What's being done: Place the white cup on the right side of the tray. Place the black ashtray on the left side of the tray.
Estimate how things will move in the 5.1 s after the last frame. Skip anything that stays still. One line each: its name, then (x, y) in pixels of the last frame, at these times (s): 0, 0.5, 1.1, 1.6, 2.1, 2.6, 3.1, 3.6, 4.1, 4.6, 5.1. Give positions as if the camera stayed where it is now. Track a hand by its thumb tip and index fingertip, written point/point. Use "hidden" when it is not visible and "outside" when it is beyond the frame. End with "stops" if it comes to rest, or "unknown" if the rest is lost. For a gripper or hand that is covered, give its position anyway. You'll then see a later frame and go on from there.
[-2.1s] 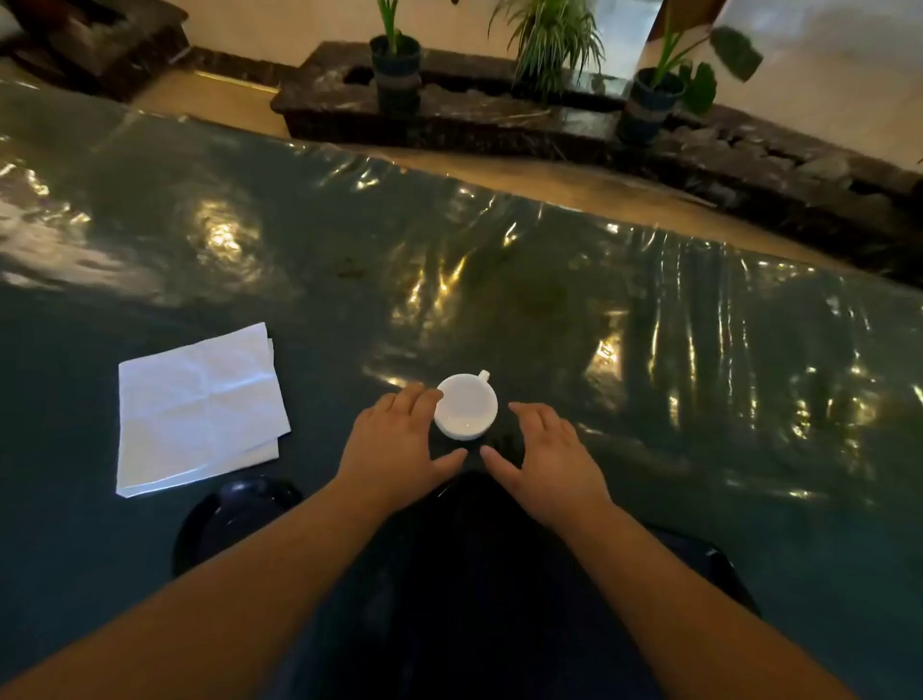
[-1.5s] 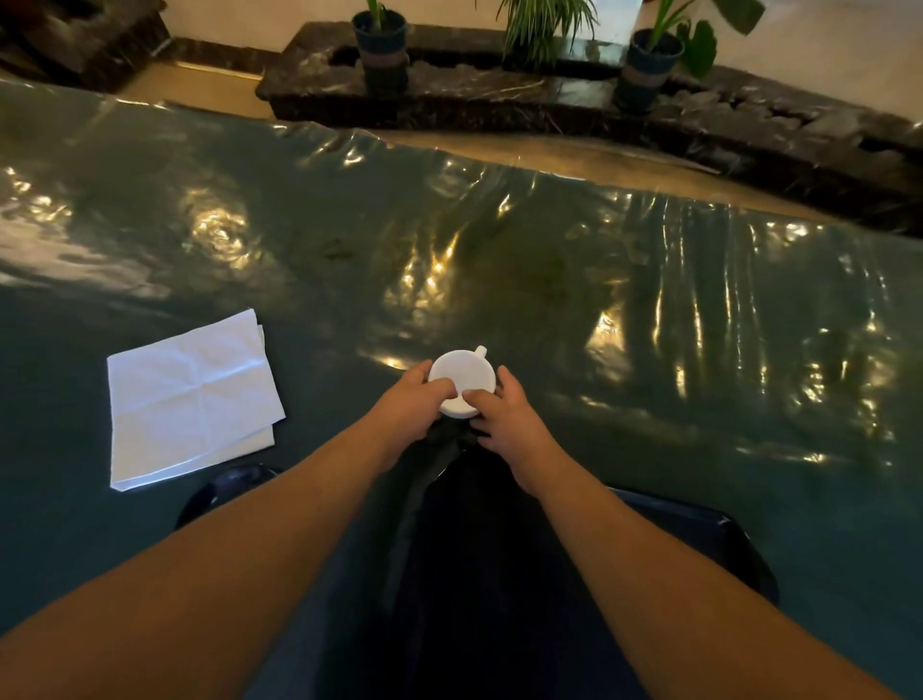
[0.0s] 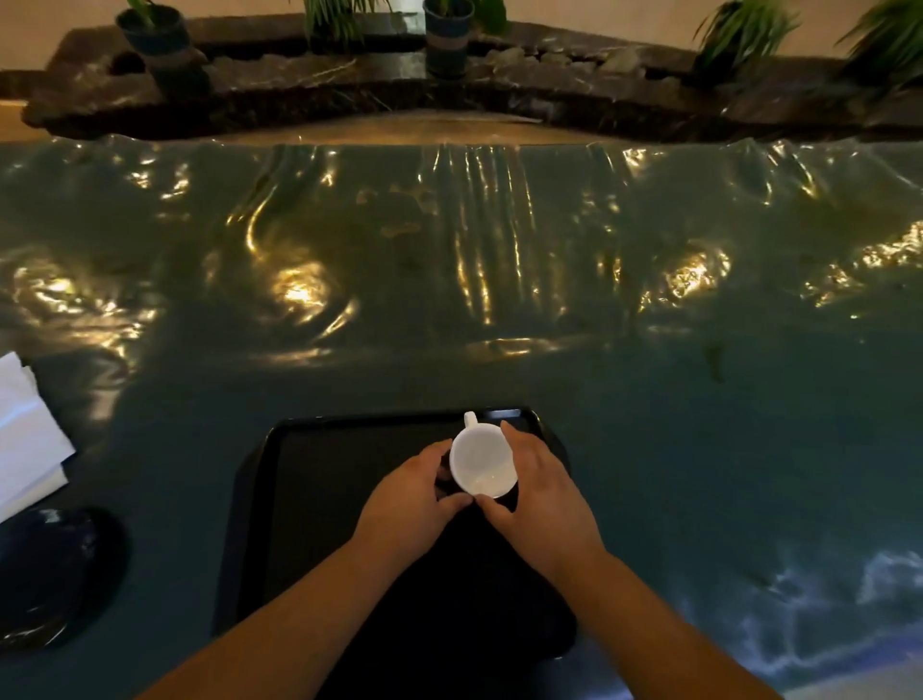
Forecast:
white cup: (483, 459) (511, 448) (516, 439) (513, 441) (532, 441) stops
black ashtray: (40, 577) (40, 577) (40, 577) (40, 577) (40, 577) (40, 577) (105, 558) (88, 555) (200, 494) (339, 472) (379, 487)
left hand: (472, 494)/(460, 437) (503, 480)/(485, 429) (513, 467)/(492, 424) (502, 453)/(487, 425) (410, 446)/(383, 399) (145, 521)/(98, 478) outside outside (137, 533)/(86, 487) (300, 502)/(266, 443) (360, 540)/(337, 459)
right hand: (476, 493)/(505, 421) (514, 482)/(537, 411) (518, 474)/(542, 401) (502, 466)/(535, 404) (415, 458)/(442, 383) (167, 529)/(187, 431) (4, 605)/(33, 498) outside/(15, 500) (127, 545)/(178, 442) (314, 515)/(354, 426) (370, 535)/(400, 442)

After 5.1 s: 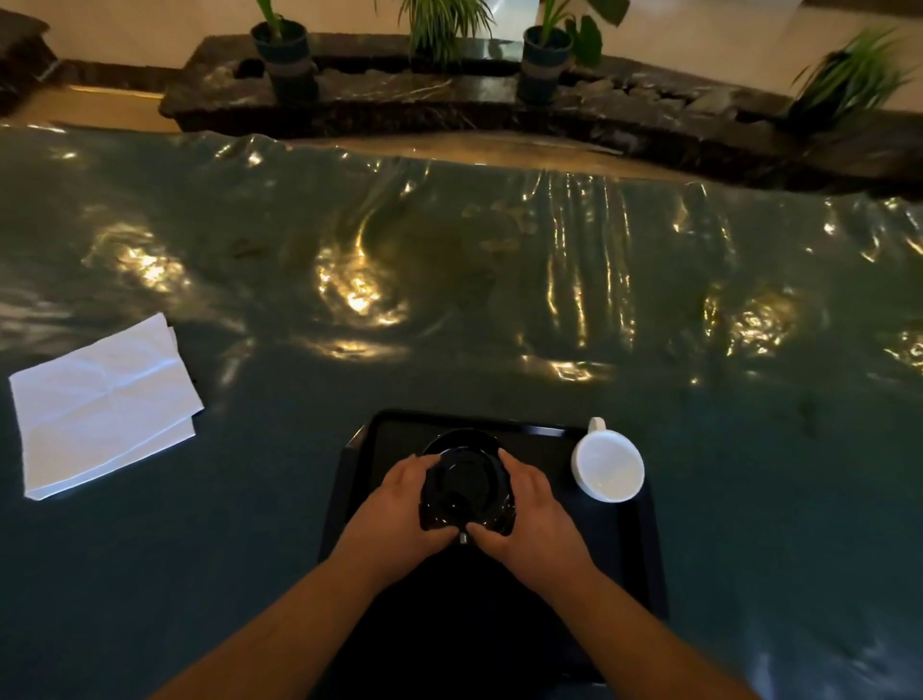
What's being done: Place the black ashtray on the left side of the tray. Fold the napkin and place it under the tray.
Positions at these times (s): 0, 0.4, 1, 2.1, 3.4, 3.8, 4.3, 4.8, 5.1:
black ashtray: (466, 485) (489, 490) (470, 479) (426, 468) stops
white napkin: (104, 406) (104, 406) (104, 406) (104, 406) (132, 392) (154, 407) (318, 378) (429, 387) (481, 391)
left hand: (460, 531)/(442, 451) (482, 542)/(465, 450) (470, 531)/(443, 445) (194, 483)/(154, 439) (66, 417)/(84, 420) (158, 393)/(171, 403) (280, 350)/(295, 382) (276, 332)/(312, 387) (352, 317)/(375, 346)
right hand: (469, 528)/(501, 446) (498, 547)/(531, 457) (479, 534)/(507, 446) (225, 471)/(248, 391) (89, 456)/(103, 428) (173, 427)/(177, 394) (286, 363)/(283, 387) (447, 303)/(433, 321) (504, 302)/(483, 325)

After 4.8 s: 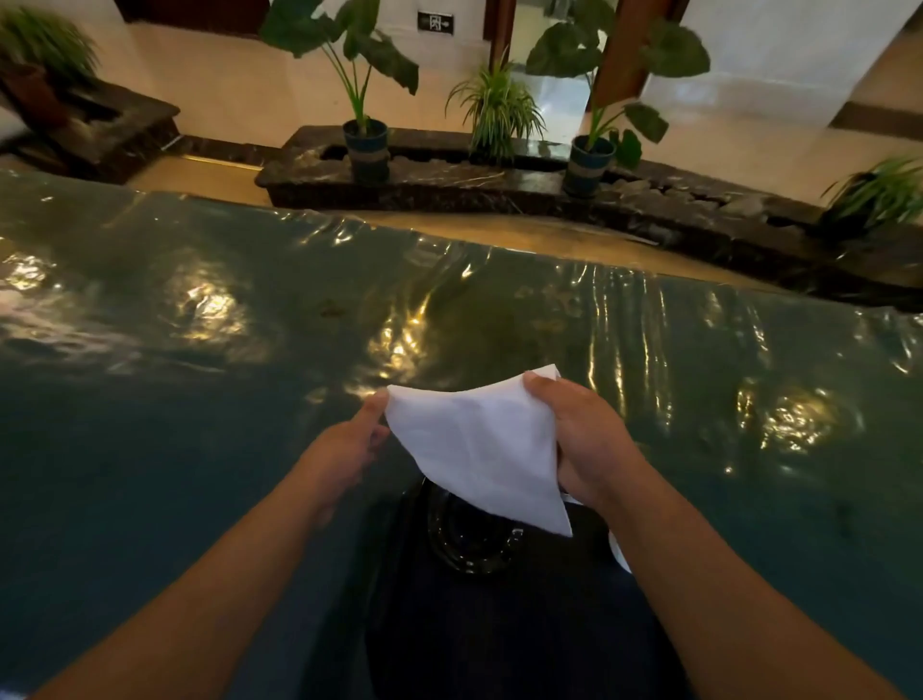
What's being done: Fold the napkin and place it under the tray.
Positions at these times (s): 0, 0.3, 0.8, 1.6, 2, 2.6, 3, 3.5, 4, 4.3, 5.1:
white napkin: (487, 445) (536, 454) (512, 439) (492, 412) (430, 398) (406, 438) (371, 402) (327, 526) (329, 500) (336, 504) (338, 446)
left hand: (384, 387)/(395, 434) (445, 381)/(454, 405) (458, 379)/(462, 392) (421, 359)/(426, 371) (355, 358)/(360, 369) (320, 377)/(322, 388) (278, 387)/(279, 386) (232, 578)/(221, 597) (249, 470)/(238, 478) (275, 500)/(244, 510) (310, 435)/(308, 431)
right hand: (526, 378)/(513, 392) (571, 382)/(549, 398) (591, 399)/(580, 403) (573, 388)/(571, 375) (519, 397)/(514, 396) (486, 375)/(500, 342) (456, 391)/(445, 387) (371, 585)/(373, 587) (384, 460)/(387, 455) (384, 484)/(405, 467) (372, 467)/(386, 483)

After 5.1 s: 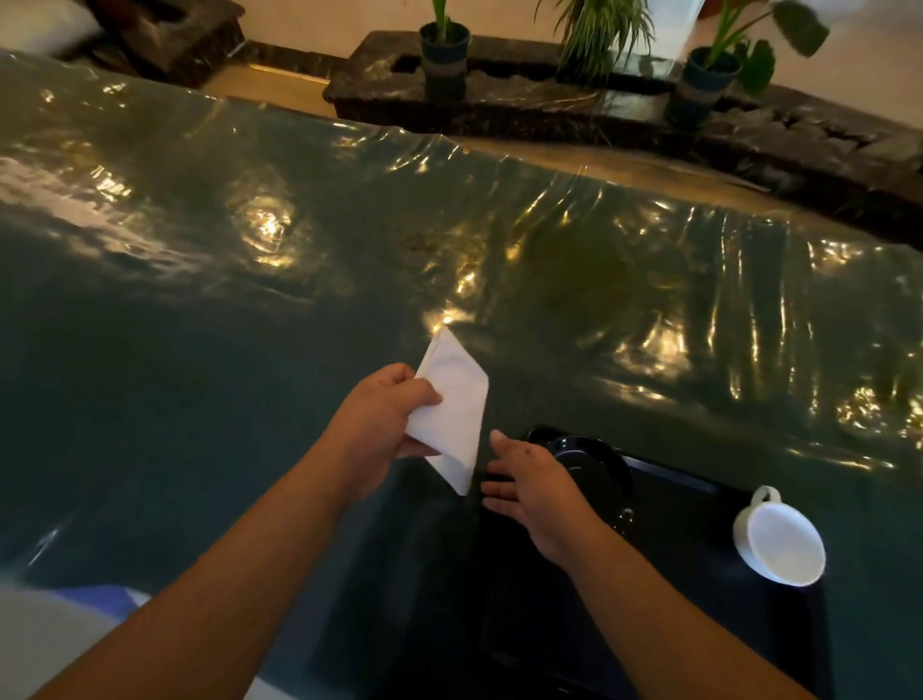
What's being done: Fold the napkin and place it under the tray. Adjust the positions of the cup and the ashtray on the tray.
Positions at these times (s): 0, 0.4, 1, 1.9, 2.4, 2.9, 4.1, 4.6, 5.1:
black ashtray: (591, 482) (591, 482) (591, 482) (597, 498) (619, 506) (641, 513) (631, 483) stops
white napkin: (451, 404) (558, 445) (598, 604) (584, 614) stops
left hand: (435, 393)/(430, 388) (537, 430)/(539, 410) (571, 595)/(555, 597) (573, 541)/(551, 479) (599, 547)/(576, 491) (620, 552)/(598, 495) (784, 528)/(788, 489) (779, 517)/(792, 490) (781, 521)/(741, 502)
right hand: (489, 432)/(494, 447) (633, 480)/(599, 467) (718, 644)/(721, 602) (609, 578)/(592, 516) (640, 585)/(618, 533) (663, 595)/(641, 541) (840, 580)/(856, 567) (818, 583)/(818, 562) (853, 558)/(848, 549)

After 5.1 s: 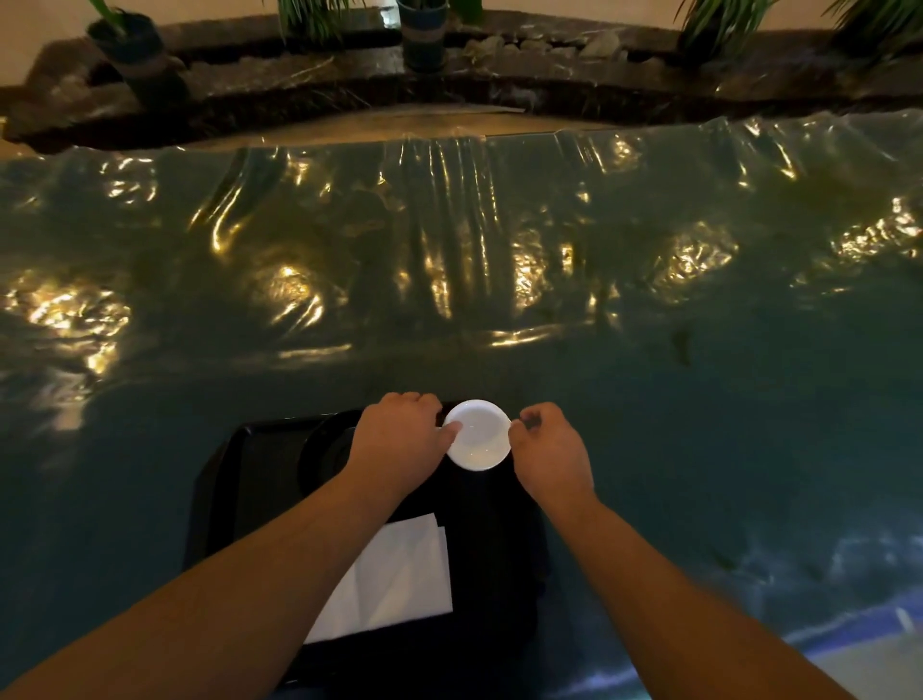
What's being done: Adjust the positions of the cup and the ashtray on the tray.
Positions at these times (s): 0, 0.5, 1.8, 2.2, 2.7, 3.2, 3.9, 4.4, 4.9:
white cup: (477, 434) (474, 432) (449, 430) (419, 431) (398, 428) (389, 430) (398, 430) stops
black ashtray: (329, 449) (329, 449) (357, 461) (325, 466) (321, 467) (327, 466) (314, 471) stops
white napkin: (387, 580) (387, 580) (387, 580) (387, 580) (387, 580) (387, 580) (378, 573) (370, 563) (360, 554)
left hand: (455, 420)/(433, 417) (447, 432)/(432, 440) (390, 502)/(333, 414) (343, 519)/(304, 413) (332, 521)/(303, 410) (331, 525)/(311, 412) (301, 626)/(301, 583) (302, 631)/(297, 576) (295, 623)/(291, 566)
right hand: (521, 424)/(526, 416) (504, 434)/(510, 426) (424, 459)/(450, 385) (392, 462)/(418, 390) (369, 459)/(399, 388) (362, 460)/(389, 387) (392, 614)/(393, 542) (399, 612)/(404, 549) (388, 595)/(387, 526)

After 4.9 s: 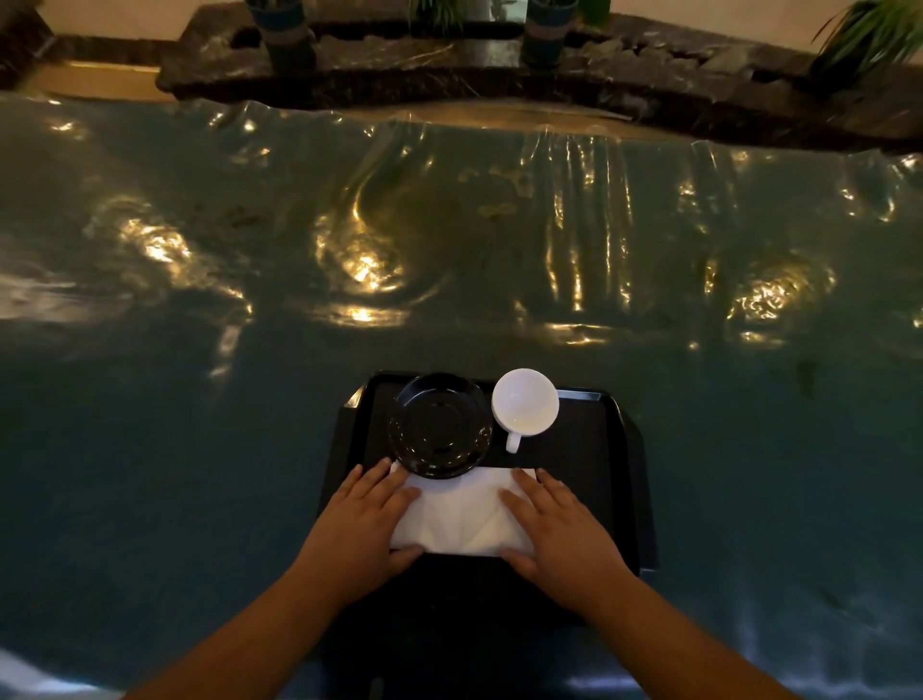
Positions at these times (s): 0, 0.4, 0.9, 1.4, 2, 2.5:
left hand: (416, 556)/(409, 506) (412, 545)/(399, 518) (411, 540)/(402, 511) (417, 490)/(399, 457) (445, 466)/(413, 395) (422, 524)/(410, 499)
right hand: (503, 550)/(502, 489) (502, 563)/(496, 508) (510, 557)/(501, 511) (509, 490)/(512, 445) (512, 432)/(532, 372) (505, 516)/(502, 481)

